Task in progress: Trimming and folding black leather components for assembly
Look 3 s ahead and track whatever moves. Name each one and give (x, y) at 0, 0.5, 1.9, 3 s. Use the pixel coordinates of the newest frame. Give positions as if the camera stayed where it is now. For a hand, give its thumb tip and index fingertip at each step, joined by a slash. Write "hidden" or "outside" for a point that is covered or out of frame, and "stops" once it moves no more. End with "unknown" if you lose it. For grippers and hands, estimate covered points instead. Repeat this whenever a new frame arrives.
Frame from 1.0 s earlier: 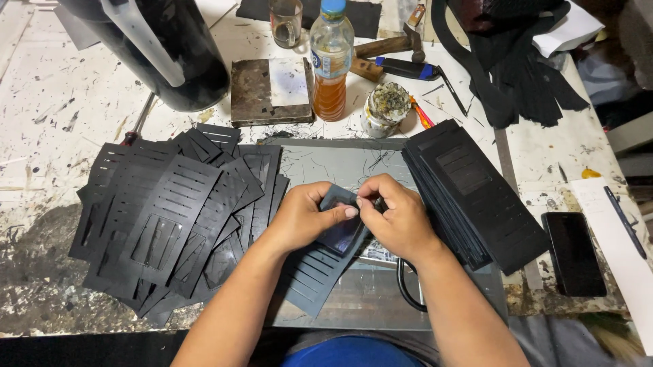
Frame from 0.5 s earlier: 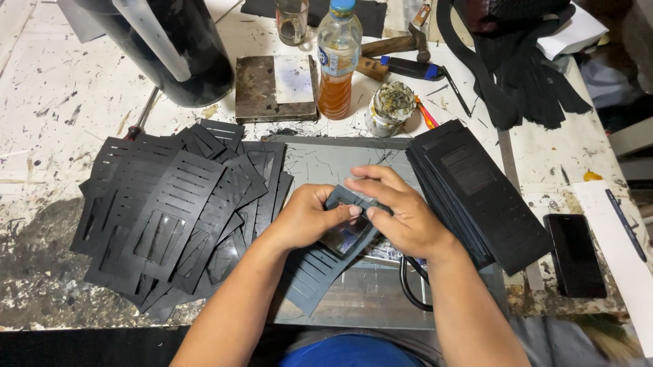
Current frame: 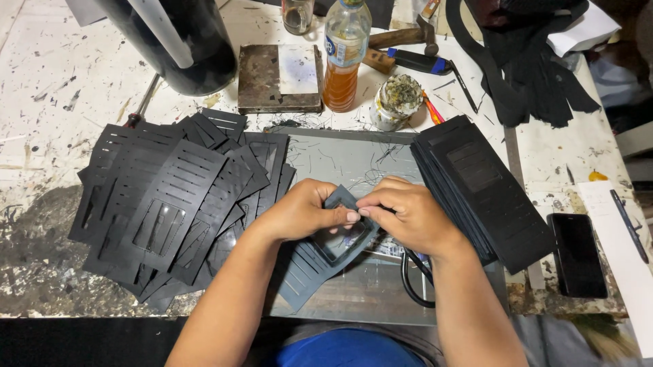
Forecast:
dark leather wallet panel with card slots and window: (321, 250) (322, 245) (320, 257) (322, 265)
large black-handled scissors: (407, 258) (407, 258) (414, 298) (423, 285)
left hand: (361, 220)/(351, 222) (354, 208)/(349, 210) (359, 226)/(358, 225) (364, 237)/(363, 237)
right hand: (363, 209)/(358, 207) (385, 177)/(380, 175) (445, 340)/(412, 319) (426, 323)/(416, 291)

